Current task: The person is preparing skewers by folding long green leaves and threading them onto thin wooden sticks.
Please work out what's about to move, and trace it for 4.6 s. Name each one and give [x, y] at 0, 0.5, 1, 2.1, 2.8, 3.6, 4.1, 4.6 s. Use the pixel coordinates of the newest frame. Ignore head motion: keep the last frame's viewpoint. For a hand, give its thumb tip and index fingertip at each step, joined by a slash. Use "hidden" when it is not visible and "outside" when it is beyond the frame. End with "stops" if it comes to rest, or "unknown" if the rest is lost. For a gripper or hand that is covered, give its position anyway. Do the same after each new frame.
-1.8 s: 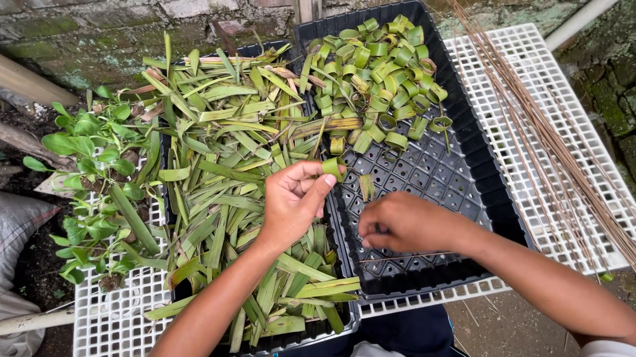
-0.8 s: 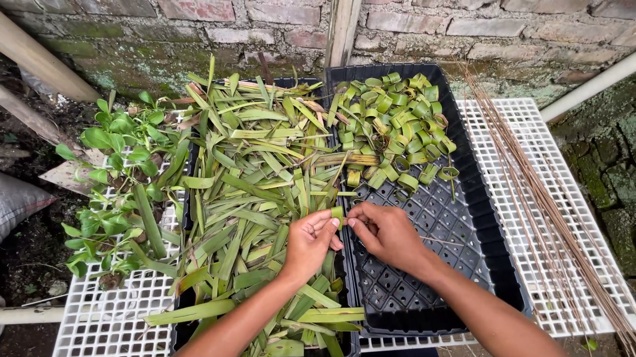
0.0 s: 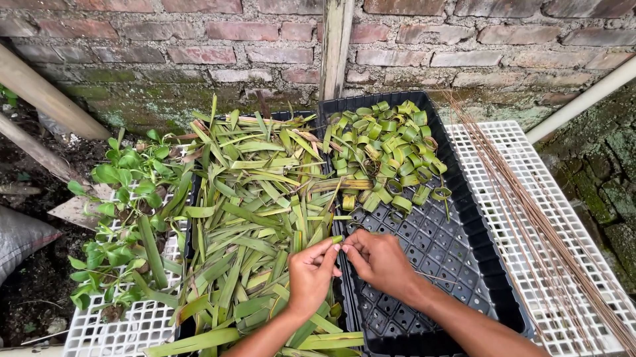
thin wooden skewer: [401, 268] [402, 273] [407, 273] hidden [391, 257] [396, 243] [391, 240] [397, 237]
left hand: [338, 251]/[338, 238] [340, 253]/[342, 242] [339, 252]/[342, 242] [333, 250]/[333, 235] [326, 249]/[330, 232] [333, 252]/[337, 246] [334, 259]/[341, 254] [333, 256]/[340, 239]

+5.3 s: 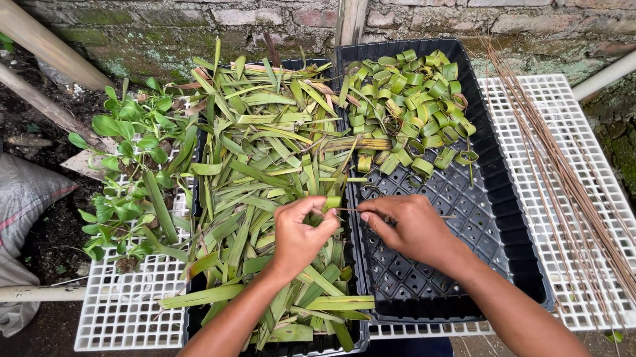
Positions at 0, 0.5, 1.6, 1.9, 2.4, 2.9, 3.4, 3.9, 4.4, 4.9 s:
rolled green leaf loop: [332, 203] [329, 227] hidden hidden hidden hidden hidden hidden hidden hidden
thin wooden skewer: [393, 213] [396, 236] [453, 257] [456, 283] [441, 290] [419, 302] stops
green leaf strip with orange-brown edge: hidden hidden hidden hidden [333, 231] [338, 233] [327, 257] [327, 257] hidden hidden
narrow light green leaf strip: hidden hidden hidden hidden [356, 216] [316, 193] [325, 208] [323, 186] hidden hidden
left hand: [332, 210]/[338, 205] [327, 242]/[335, 238] [303, 242]/[302, 229] [317, 229]/[319, 229] [336, 207]/[341, 202] [293, 191]/[295, 180] [312, 204]/[315, 194] [290, 194]/[292, 173] [328, 259]/[332, 260] [312, 256]/[328, 249]
right hand: [368, 212]/[357, 208] [386, 231]/[371, 230] [426, 264]/[427, 265] [438, 285]/[442, 286] [376, 238]/[378, 201] [363, 206]/[358, 199] [349, 210]/[349, 184] [354, 208]/[348, 187] [355, 215]/[348, 207] [343, 267]/[354, 271]

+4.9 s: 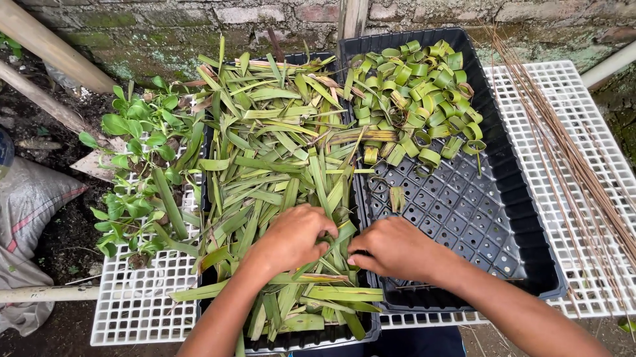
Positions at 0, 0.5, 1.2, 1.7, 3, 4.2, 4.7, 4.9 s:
green leaf strip with orange-brown edge: hidden hidden [339, 222] [350, 228] [301, 242] stops
left hand: [322, 247]/[337, 239] [332, 260]/[336, 232] [328, 206]/[329, 212] [345, 207]/[342, 221] [267, 187]/[249, 160] [257, 217]/[270, 208] [263, 194]/[277, 183] [276, 221]/[279, 193]
right hand: [352, 257]/[363, 261] [362, 255]/[370, 267] [364, 215]/[353, 201] [351, 232]/[363, 211] [344, 280]/[337, 273] [343, 287]/[332, 274] stops

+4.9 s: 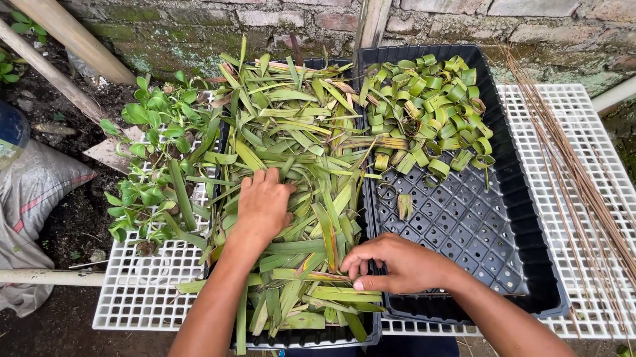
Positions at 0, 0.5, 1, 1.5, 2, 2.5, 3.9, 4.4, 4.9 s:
left hand: [285, 220]/[290, 193] [288, 179]/[292, 170] [278, 174]/[282, 175] [272, 164]/[267, 142] [293, 173]/[295, 169] [320, 198]/[326, 204] [273, 180]/[263, 147] [298, 175]/[297, 179] [326, 207]/[323, 207]
right hand: [353, 288]/[341, 275] [354, 287]/[342, 274] [351, 284]/[340, 274] [350, 286]/[340, 275] [351, 288]/[340, 277] [372, 229]/[377, 208] [355, 285]/[339, 267] [354, 285]/[340, 270] [351, 287]/[337, 272]

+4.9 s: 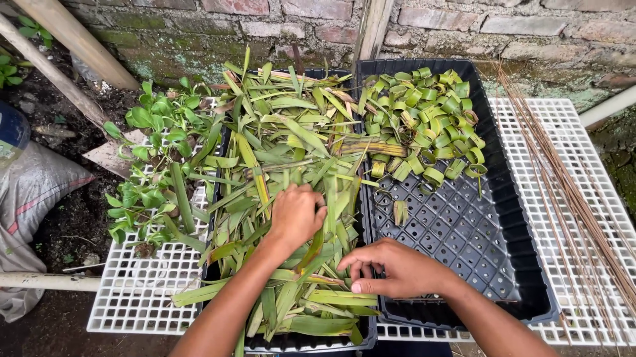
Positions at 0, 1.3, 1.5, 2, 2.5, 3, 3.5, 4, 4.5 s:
handful of green leaf strips: hidden [276, 160] [256, 162] [288, 181] hidden hidden hidden hidden hidden
slender green leaf strip: hidden hidden hidden hidden hidden hidden [322, 189] [318, 231] hidden
left hand: [324, 211]/[321, 211] [280, 181]/[277, 172] [264, 165]/[247, 183] [295, 183]/[281, 193] [325, 227]/[336, 202] [315, 195]/[309, 188] [320, 190]/[319, 182] [312, 220]/[332, 206] [312, 196]/[313, 185]

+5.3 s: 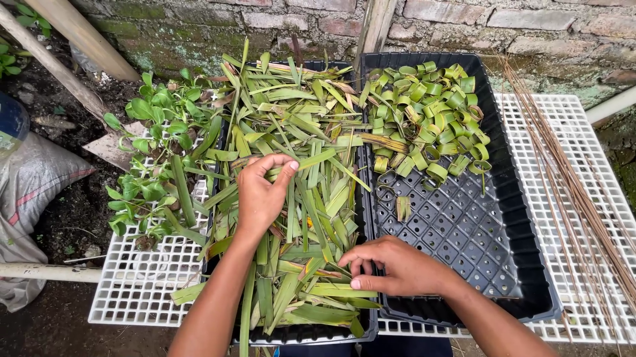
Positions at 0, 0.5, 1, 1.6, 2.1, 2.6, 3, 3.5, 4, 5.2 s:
short pale green leaf strip: [306, 162] [307, 154] [280, 137] [340, 171] hidden hidden hidden hidden hidden hidden
flat green leaf strip: hidden hidden hidden hidden hidden [318, 189] [327, 194] [316, 185] [352, 221] [344, 213]
left hand: [297, 164]/[295, 165] [295, 170]/[294, 149] [291, 161]/[292, 159] [329, 193]/[334, 190] [344, 218]/[329, 206] [315, 186]/[318, 185] [327, 192]/[328, 184] [308, 173]/[312, 169] [348, 211]/[355, 206] [338, 195]/[340, 198]
right hand: [349, 284]/[338, 268] [349, 284]/[338, 268] [350, 284]/[338, 269] [350, 284]/[340, 269] [349, 284]/[339, 269] [351, 284]/[339, 269] [349, 269]/[347, 257] [348, 257]/[361, 261] [363, 236]/[360, 241] [360, 245]/[349, 243]

